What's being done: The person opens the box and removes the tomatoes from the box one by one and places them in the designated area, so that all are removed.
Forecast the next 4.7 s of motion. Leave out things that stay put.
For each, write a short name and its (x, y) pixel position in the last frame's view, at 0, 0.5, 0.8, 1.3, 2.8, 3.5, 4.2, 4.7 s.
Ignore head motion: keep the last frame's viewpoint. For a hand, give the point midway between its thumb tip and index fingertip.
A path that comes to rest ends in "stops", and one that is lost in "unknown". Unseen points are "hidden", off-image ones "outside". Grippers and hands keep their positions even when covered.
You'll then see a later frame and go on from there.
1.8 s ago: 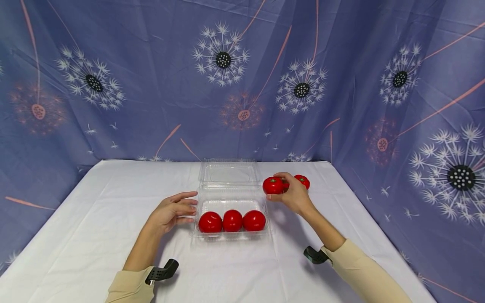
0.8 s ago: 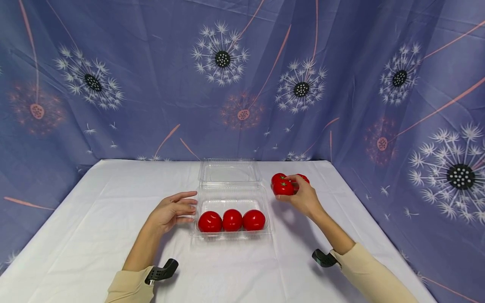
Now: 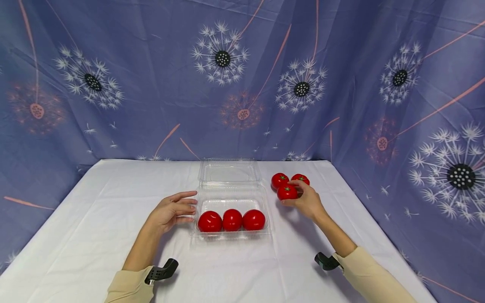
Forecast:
right hand: (286, 193) (285, 195) (286, 195) (286, 196) (286, 198) (286, 198) (284, 189) (269, 188)

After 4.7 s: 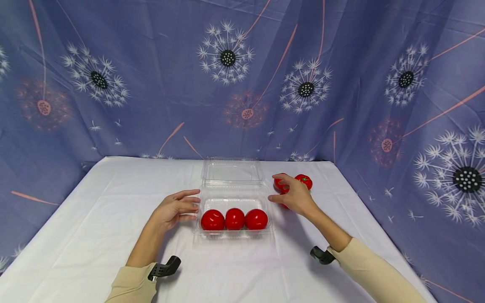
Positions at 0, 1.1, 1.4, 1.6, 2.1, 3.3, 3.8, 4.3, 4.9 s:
right hand: (272, 188) (229, 197) (218, 202) (213, 205) (203, 211) (204, 219) stops

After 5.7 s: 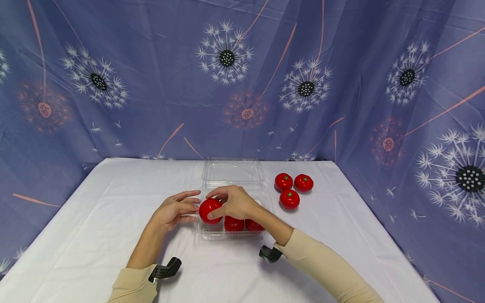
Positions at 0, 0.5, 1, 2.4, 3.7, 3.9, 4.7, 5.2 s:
red tomato: (211, 211) (216, 205) (221, 202) (238, 195) (244, 193) (245, 194) stops
right hand: (206, 209) (212, 203) (218, 200) (235, 194) (239, 191) (238, 191) (240, 193) (245, 193)

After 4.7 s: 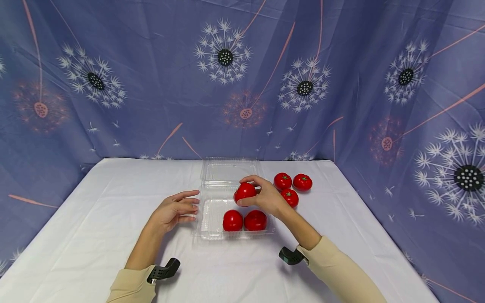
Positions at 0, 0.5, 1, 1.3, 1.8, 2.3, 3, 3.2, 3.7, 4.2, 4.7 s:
red tomato: (246, 194) (247, 195) (251, 193) (256, 191) (271, 188) (292, 188) (310, 191) (312, 193) (312, 196) stops
right hand: (239, 193) (243, 193) (247, 193) (252, 191) (270, 188) (291, 187) (310, 189) (313, 190) (313, 194) (312, 197) (311, 198)

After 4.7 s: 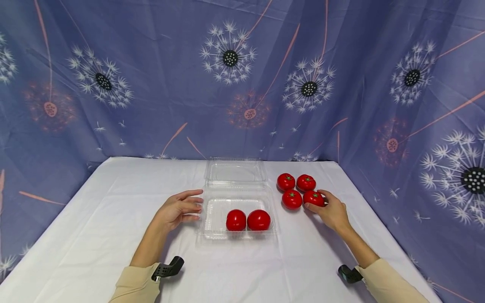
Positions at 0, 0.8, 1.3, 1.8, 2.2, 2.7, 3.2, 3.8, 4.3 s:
right hand: (315, 199) (314, 198) (314, 198) (315, 186) (294, 181) (263, 191) (244, 202) (228, 209) (228, 218)

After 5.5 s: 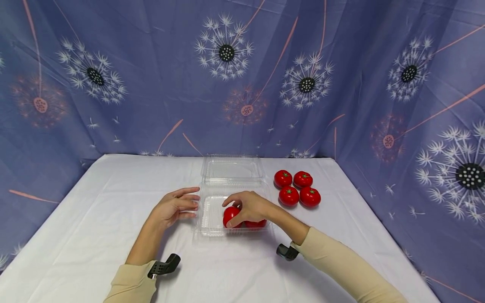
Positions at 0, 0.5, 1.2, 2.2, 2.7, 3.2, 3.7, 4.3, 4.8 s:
red tomato: (233, 217) (232, 216) (231, 209) (236, 203) (238, 203) (240, 201) (244, 200) (253, 198) (262, 199)
right hand: (225, 218) (224, 217) (224, 208) (232, 203) (233, 204) (235, 203) (241, 201) (252, 200) (259, 200)

